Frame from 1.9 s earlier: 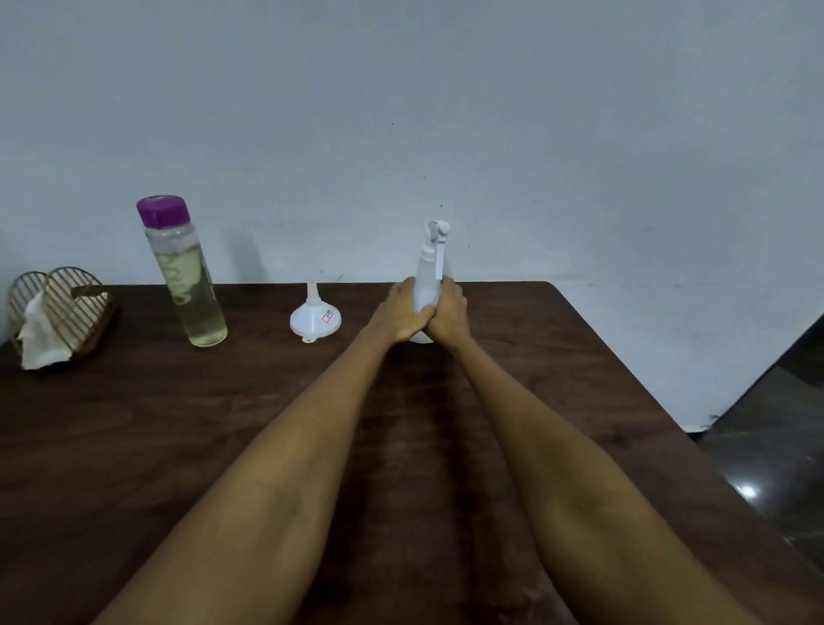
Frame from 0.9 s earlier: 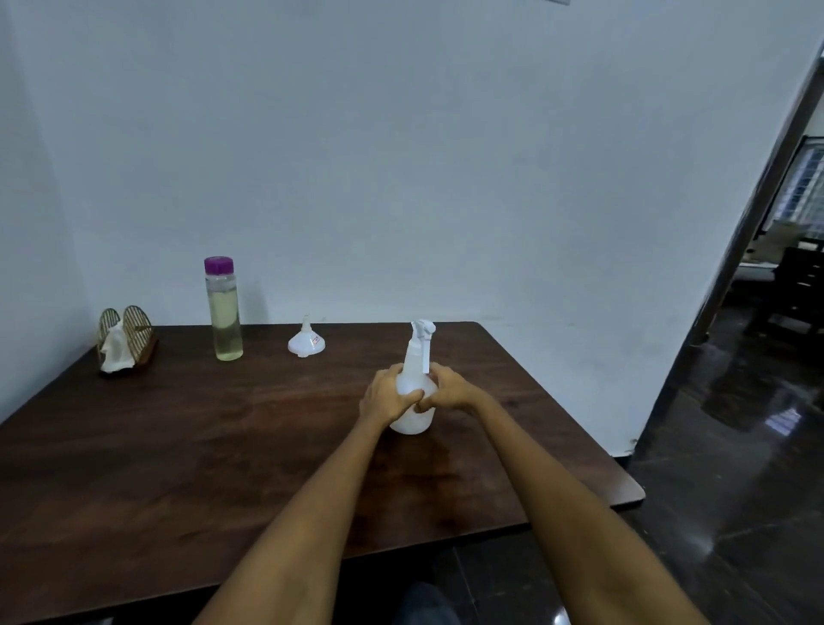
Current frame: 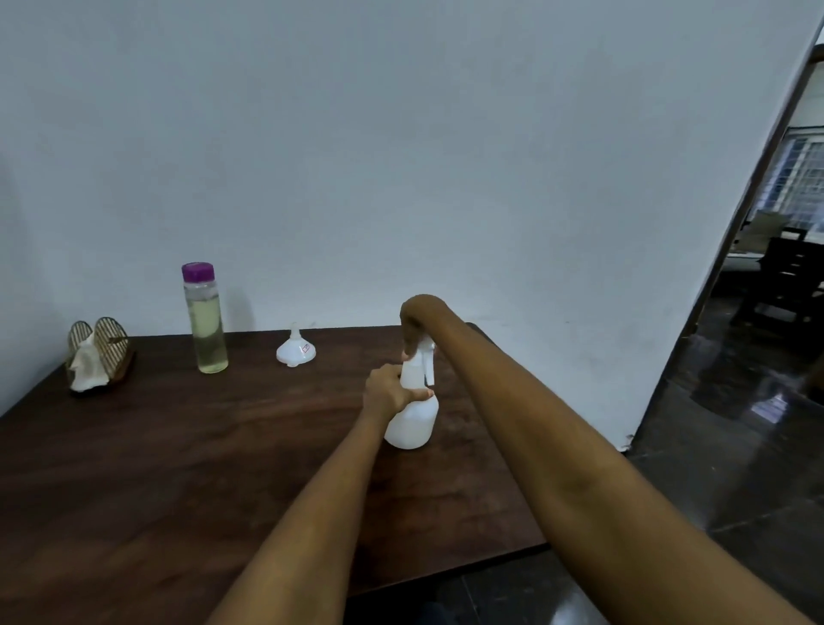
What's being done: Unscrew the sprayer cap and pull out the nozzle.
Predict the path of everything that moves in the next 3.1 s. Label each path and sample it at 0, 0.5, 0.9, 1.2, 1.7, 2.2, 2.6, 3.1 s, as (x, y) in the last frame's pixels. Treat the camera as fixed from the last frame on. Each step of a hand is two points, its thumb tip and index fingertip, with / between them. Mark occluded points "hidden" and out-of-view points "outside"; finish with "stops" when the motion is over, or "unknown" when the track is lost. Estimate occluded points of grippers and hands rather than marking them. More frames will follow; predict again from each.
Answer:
white trigger nozzle with tube: (426, 350) (421, 339) (416, 345) (417, 341) (417, 352) (442, 320) (485, 249) (524, 249)
right hand: (407, 353)/(419, 340) (411, 319)/(404, 329) (405, 337)/(417, 329) (428, 325)/(416, 336) (406, 337)/(413, 326) (461, 305)/(441, 320) (490, 234)/(468, 231) (541, 236)/(520, 241)

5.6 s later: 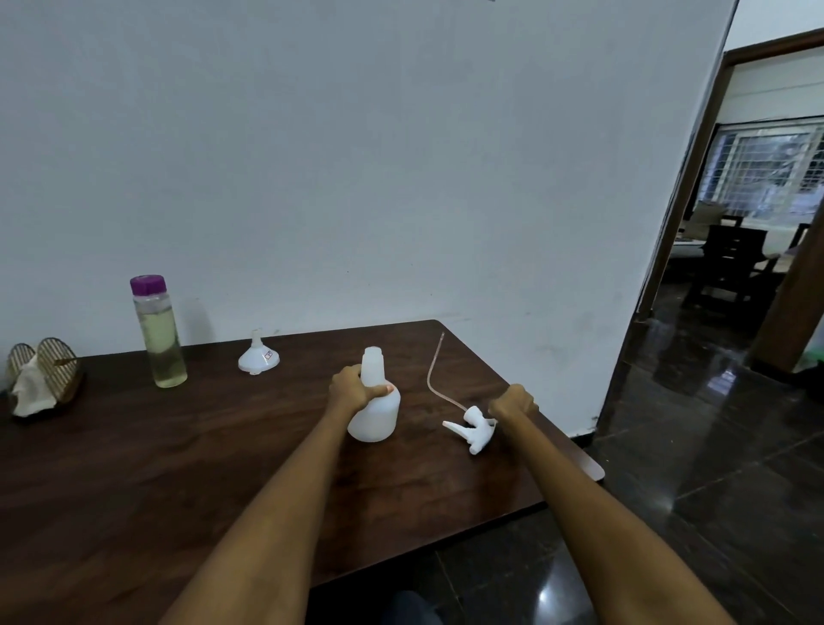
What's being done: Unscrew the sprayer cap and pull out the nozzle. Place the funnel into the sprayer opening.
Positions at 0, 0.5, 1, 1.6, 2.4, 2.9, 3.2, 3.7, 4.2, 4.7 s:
white plastic funnel: (257, 357) (257, 357) (257, 357) (253, 355) (255, 363) (243, 314) (316, 314) (369, 314) (368, 314) (371, 332)
left hand: (390, 383)/(363, 371) (383, 387)/(356, 376) (235, 408)/(224, 403) (203, 405)/(185, 412) (208, 378)/(188, 381) (244, 335)/(242, 337) (294, 306)/(287, 318) (338, 305)/(339, 319) (338, 301)/(336, 317) (340, 316)/(333, 337)
right hand: (498, 400)/(508, 397) (409, 316)/(411, 311) (254, 343)/(272, 332) (234, 351)/(272, 332) (223, 364)/(282, 346) (244, 293)/(309, 308) (317, 274)/(321, 282) (400, 307)/(387, 300) (401, 311)/(390, 314) (390, 321)/(397, 324)

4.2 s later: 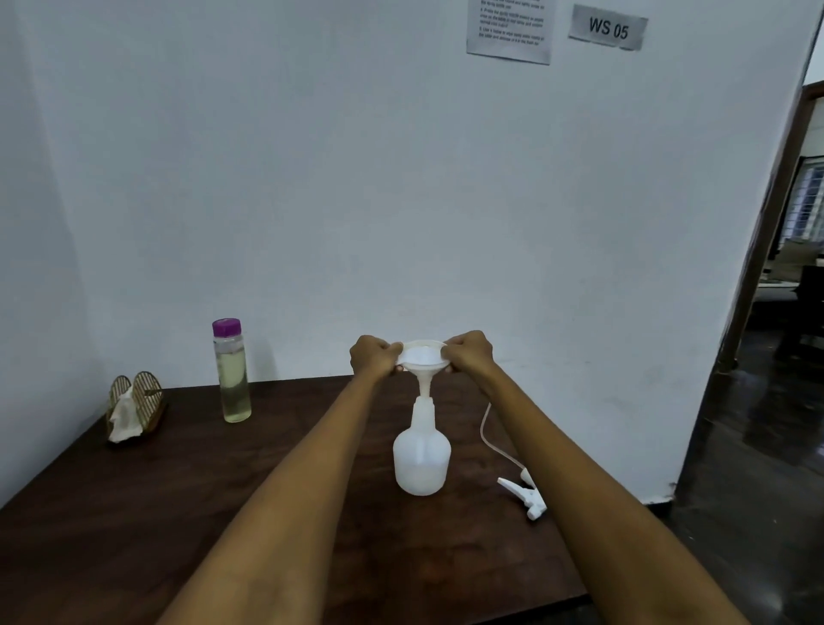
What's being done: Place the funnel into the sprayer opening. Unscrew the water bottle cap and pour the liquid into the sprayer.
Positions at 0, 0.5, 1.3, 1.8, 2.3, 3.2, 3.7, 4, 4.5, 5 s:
white plastic funnel: (424, 361) (425, 379) stops
clear water bottle: (232, 379) (232, 379) (232, 379) (233, 379) (237, 415) (287, 452) stops
purple bottle cap: (227, 327) (227, 327) (227, 327) (226, 327) (225, 351) (276, 379) (267, 386) (269, 389) (269, 386) (262, 386)
left hand: (394, 348)/(393, 364) (396, 362)/(389, 383) (213, 473)/(195, 463) (182, 456)/(174, 446) (184, 471)/(169, 455) (311, 424)/(286, 417) (308, 418)/(277, 410) (305, 415)/(279, 407) (308, 420)/(282, 408) (308, 420)/(287, 411)
right hand: (456, 360)/(445, 362) (445, 369)/(452, 372) (271, 380)/(281, 377) (206, 369)/(235, 359) (207, 404)/(237, 389) (265, 389)/(295, 364) (262, 402)/(282, 390) (273, 403)/(264, 382) (271, 391)/(289, 384) (275, 366)/(263, 362)

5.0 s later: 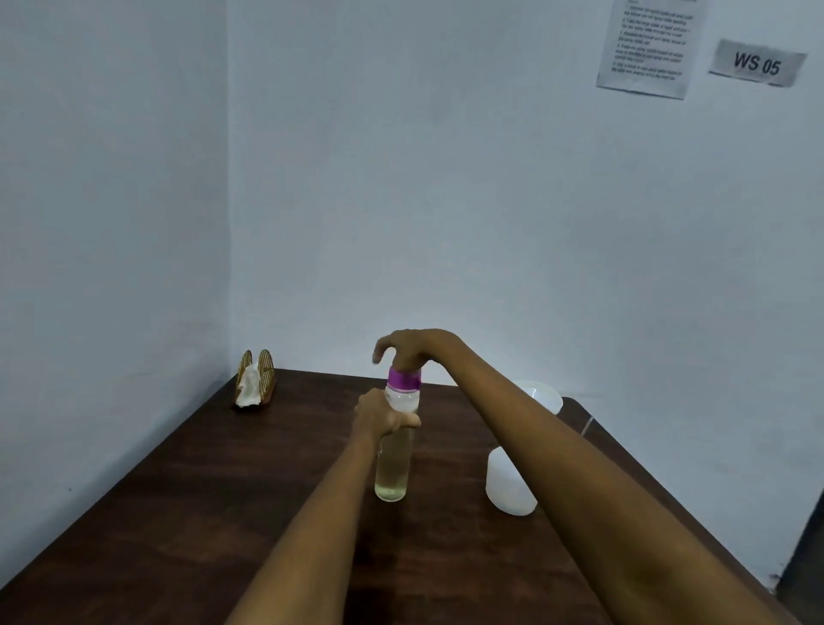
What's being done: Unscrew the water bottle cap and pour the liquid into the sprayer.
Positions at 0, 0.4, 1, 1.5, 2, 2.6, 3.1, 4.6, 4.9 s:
white translucent spray bottle: (511, 479) (511, 479) (511, 479) (511, 479) (511, 479) (511, 479) (511, 479) (439, 468) (435, 468)
white plastic funnel: (543, 398) (543, 398) (543, 398) (543, 398) (543, 398) (543, 398) (543, 398) (446, 389) (447, 392)
clear water bottle: (397, 446) (396, 446) (400, 440) (401, 435) (400, 430) (399, 438) (459, 470) (523, 429) (522, 414)
purple bottle cap: (404, 378) (405, 378) (413, 347) (649, 433) (694, 580) (704, 579) (704, 579) (704, 579) hidden
left hand: (419, 418)/(398, 407) (420, 418)/(397, 405) (423, 417)/(396, 405) (419, 462)/(381, 456) (412, 469)/(377, 459) (413, 449)/(382, 431) (468, 488)/(443, 459) (460, 433)/(445, 416) (392, 407)/(396, 421)
right hand: (405, 363)/(390, 358) (398, 371)/(396, 362) (420, 362)/(405, 340) (620, 443)/(638, 423) (663, 579)/(690, 547) (439, 407)/(455, 405) (437, 442)/(448, 433) (496, 401)/(502, 400) (483, 393)/(493, 385)

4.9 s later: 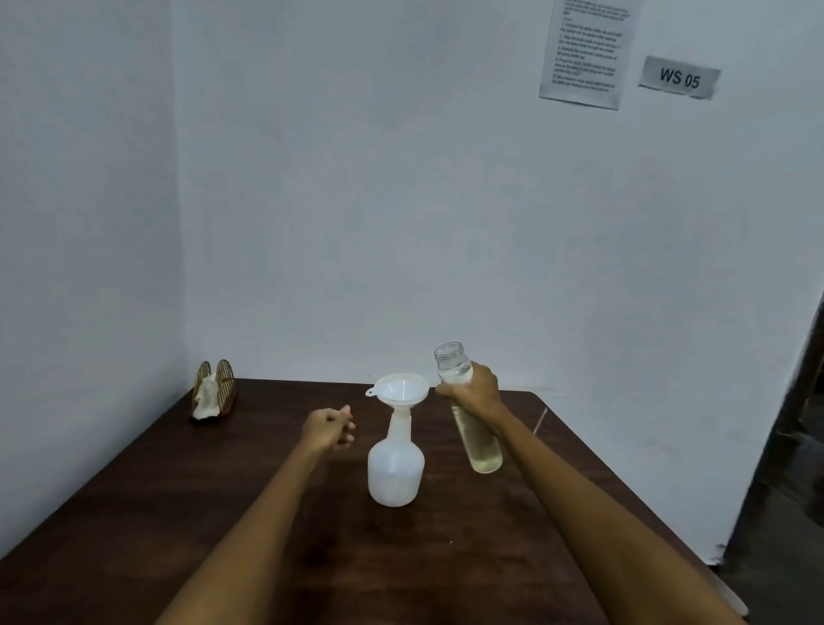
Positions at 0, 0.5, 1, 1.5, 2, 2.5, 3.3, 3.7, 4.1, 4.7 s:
clear water bottle: (469, 408) (467, 402) (461, 395) (473, 389) stops
left hand: (349, 409)/(353, 423) (374, 381)/(378, 399) (379, 389)/(385, 400) (371, 391)/(380, 397) stops

